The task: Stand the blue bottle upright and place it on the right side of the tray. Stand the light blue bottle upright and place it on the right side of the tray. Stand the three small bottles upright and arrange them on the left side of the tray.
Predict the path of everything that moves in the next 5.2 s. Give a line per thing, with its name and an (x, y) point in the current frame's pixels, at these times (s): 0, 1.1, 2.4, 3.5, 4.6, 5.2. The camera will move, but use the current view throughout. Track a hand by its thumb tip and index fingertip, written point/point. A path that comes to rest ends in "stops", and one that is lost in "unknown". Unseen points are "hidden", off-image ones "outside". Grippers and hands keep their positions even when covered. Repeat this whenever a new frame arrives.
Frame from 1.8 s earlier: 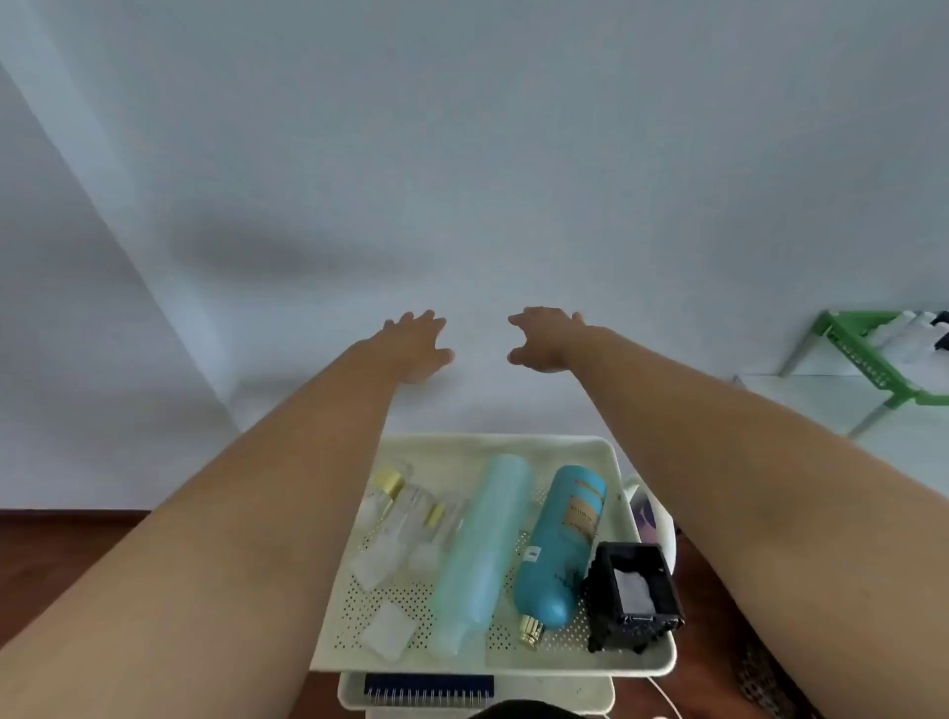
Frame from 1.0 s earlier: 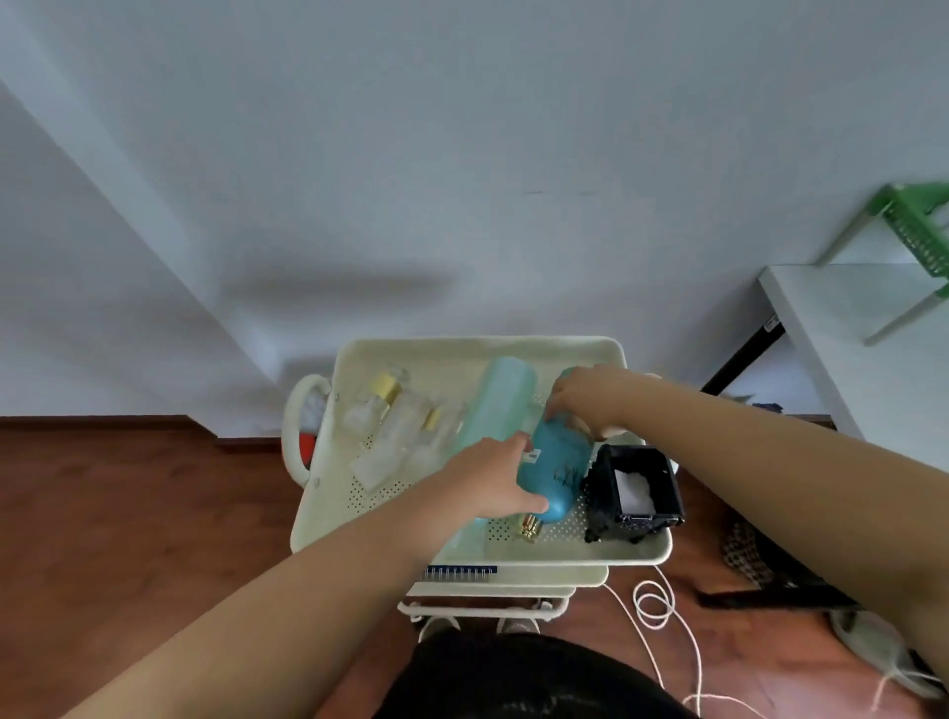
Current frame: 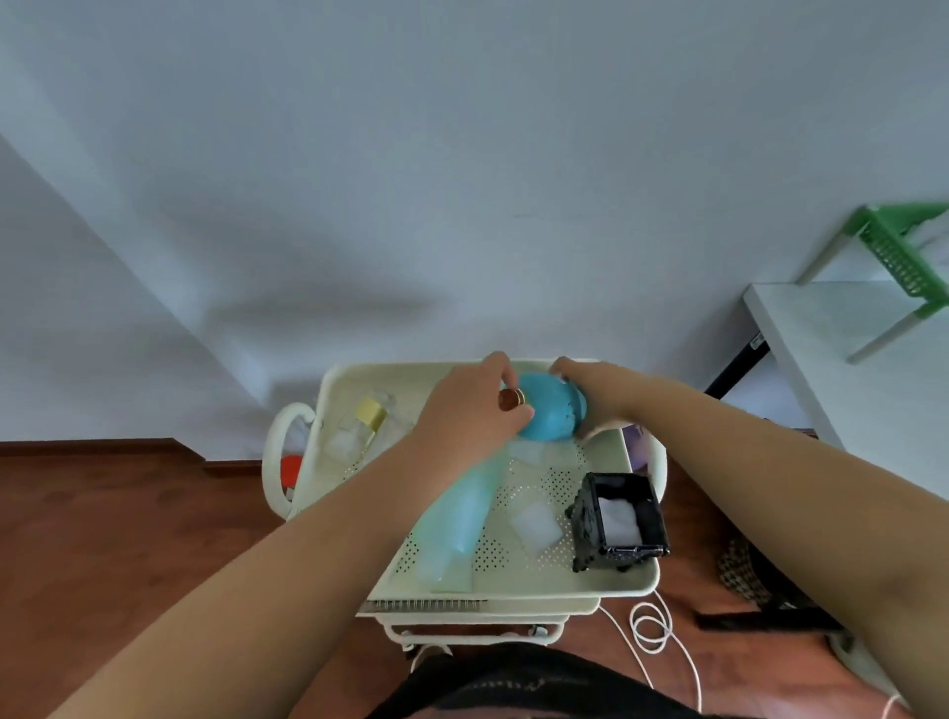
translucent light blue bottle: (460, 511) (472, 471) (481, 389) (483, 380) stops
small clear bottle: (385, 442) (385, 442) (385, 442) (384, 449) (389, 420) (389, 420)
small clear bottle: (413, 472) (413, 472) (413, 472) (399, 486) (412, 444) (419, 446)
left hand: (528, 406)/(513, 384) (475, 524)/(445, 471) (488, 351)/(482, 307) (378, 488)/(359, 442) (365, 452)/(342, 400) (356, 429)/(339, 395)
right hand: (580, 443)/(551, 379) (512, 420)/(478, 386) (475, 424)/(512, 374) (444, 490)/(401, 457) (427, 475)/(421, 417) (429, 473)/(422, 415)

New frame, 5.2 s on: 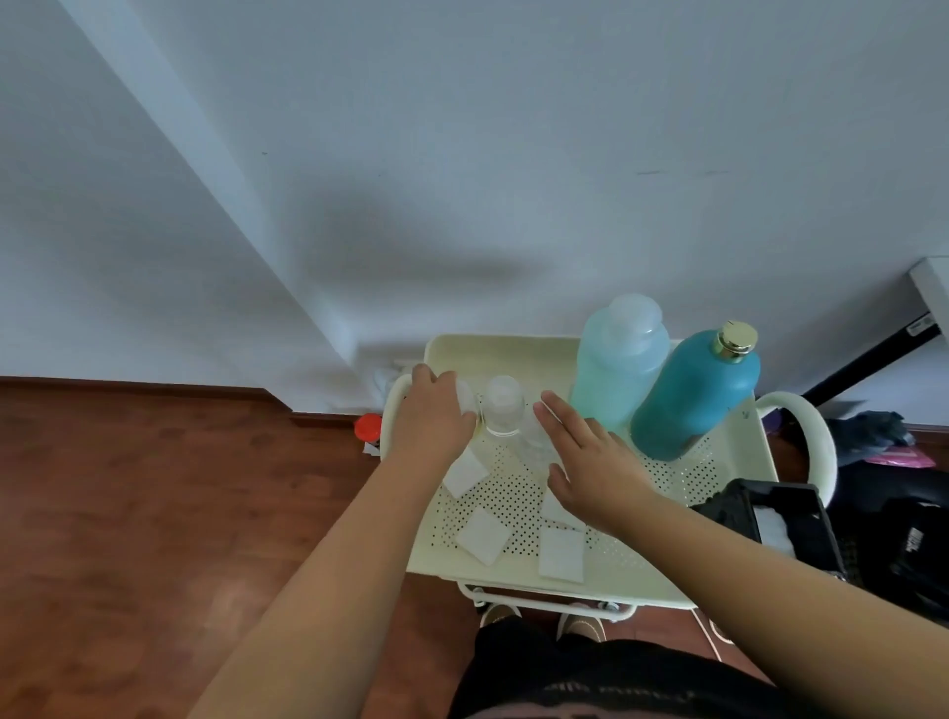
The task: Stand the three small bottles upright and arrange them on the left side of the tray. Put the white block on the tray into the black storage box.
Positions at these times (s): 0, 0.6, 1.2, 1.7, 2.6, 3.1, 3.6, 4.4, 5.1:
blue bottle with gold cap: (695, 393) (695, 393) (721, 364) (738, 351) stops
translucent light blue bottle: (618, 363) (612, 374) (653, 337) (670, 326) stops
small bottle with yellow band: (463, 397) (446, 406) (446, 406) (446, 406) (446, 406) (446, 406) (466, 402) (516, 357) (509, 357)
small clear bottle: (503, 406) (503, 406) (503, 406) (503, 406) (522, 392) (556, 357) stops
small clear bottle: (537, 431) hidden hidden hidden (562, 396) (586, 356) stops
left hand: (468, 407)/(448, 370) (627, 422)/(583, 321) (673, 373)/(628, 301) (687, 367)/(641, 290) (517, 397)/(528, 354) (547, 364)/(548, 338) (476, 406)/(477, 361) (511, 365)/(512, 338) (469, 469)/(463, 450)
right hand: (548, 461)/(541, 398) (738, 415)/(782, 385) (710, 383)/(760, 309) (727, 370)/(778, 295) (575, 400)/(565, 374) (615, 383)/(598, 360) (601, 385)/(568, 341) (588, 392)/(556, 341) (622, 460)/(611, 444)

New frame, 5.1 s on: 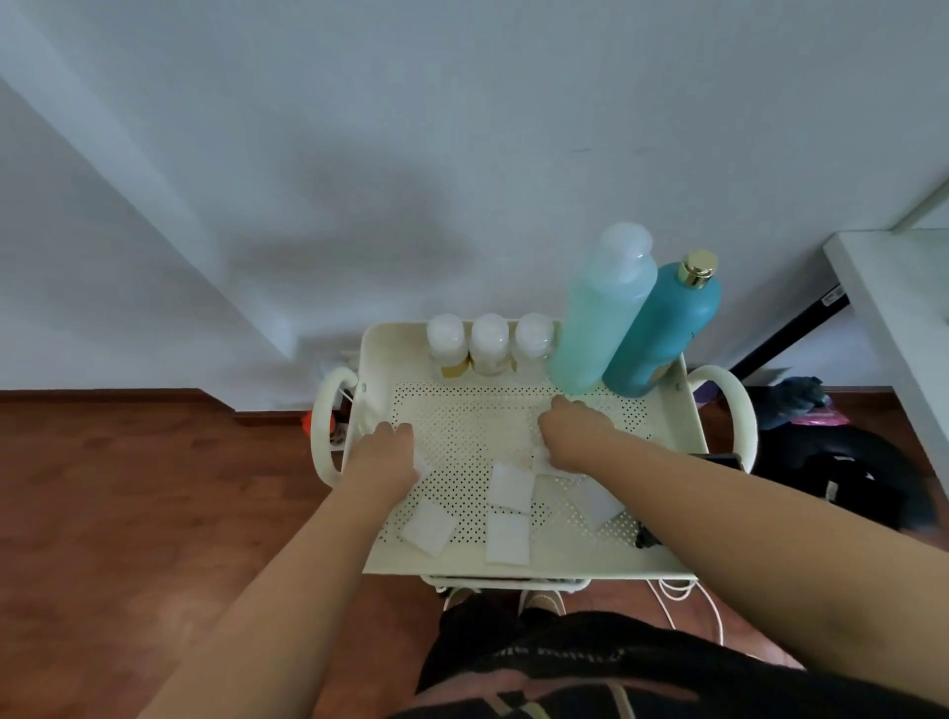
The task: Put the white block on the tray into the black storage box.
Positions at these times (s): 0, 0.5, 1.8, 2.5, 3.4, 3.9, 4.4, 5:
white square pad: (420, 465) (457, 438) (728, 509) (713, 506) (713, 506) (713, 506) (713, 506) hidden
white square pad: (512, 486) (512, 486) hidden hidden (509, 482) (512, 440) (554, 426) (651, 458)
white square pad: (550, 460) (614, 404) hidden hidden hidden hidden hidden hidden
white square pad: (596, 503) (596, 503) hidden hidden hidden (599, 540) (685, 477) (708, 501)
left hand: (411, 463)/(405, 444) (458, 431)/(447, 408) (720, 480)/(725, 478) (689, 468)/(681, 469) (497, 489)/(499, 478) (517, 441)/(512, 449) (552, 430)/(551, 408) (660, 441)/(669, 441)
right hand: (563, 443)/(553, 427) (622, 405)/(632, 393) (791, 471)/(779, 456) (756, 461)/(743, 453) (589, 491)/(572, 477) (596, 498)/(581, 496) (698, 465)/(694, 459) (719, 494)/(716, 448)

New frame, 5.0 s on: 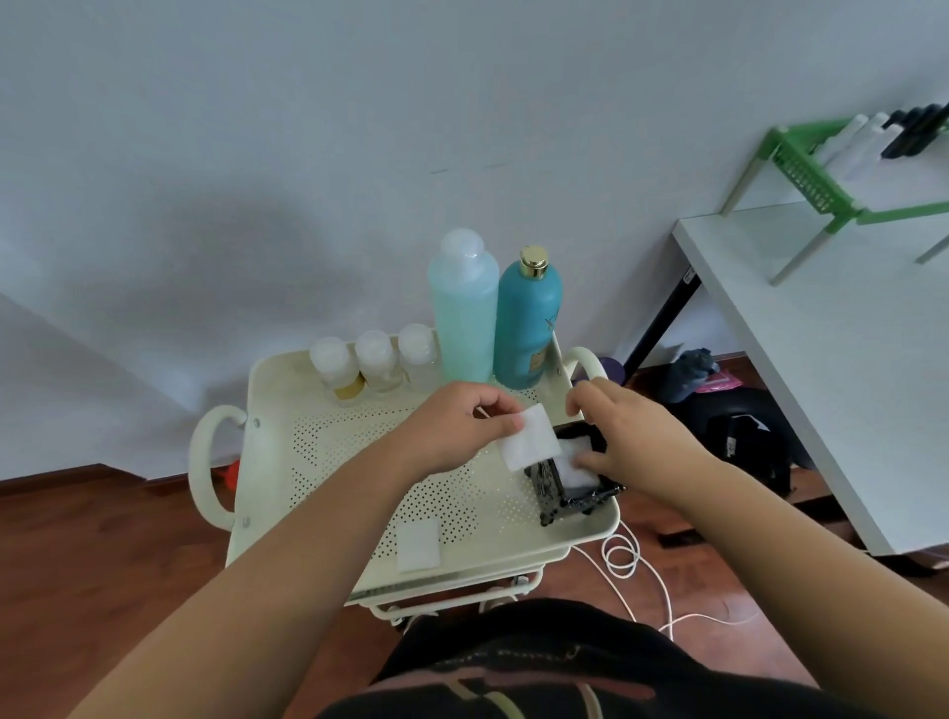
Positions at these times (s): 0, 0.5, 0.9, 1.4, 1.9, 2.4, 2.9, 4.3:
white square pad: (345, 555) (345, 555) (345, 555) (345, 555) (340, 560) (455, 474) (489, 451) (591, 460)
white square pad: (528, 437) (573, 473) (578, 473) (579, 460) (579, 460) hidden hidden hidden
white square pad: (418, 544) (418, 544) (418, 544) (418, 544) (426, 544) (583, 456) (568, 464) hidden
left hand: (521, 418)/(526, 416) (588, 444)/(608, 430) (599, 447)/(575, 431) (364, 527)/(365, 492) (331, 557)/(342, 526) (456, 459)/(458, 462) (484, 440)/(488, 439) (577, 462)/(554, 471)
right hand: (583, 457)/(574, 416) (637, 416)/(627, 382) (625, 415)/(612, 400) (425, 492)/(419, 473) (447, 525)/(432, 535) (595, 433)/(575, 428) (563, 467)/(562, 456) (617, 423)/(610, 419)

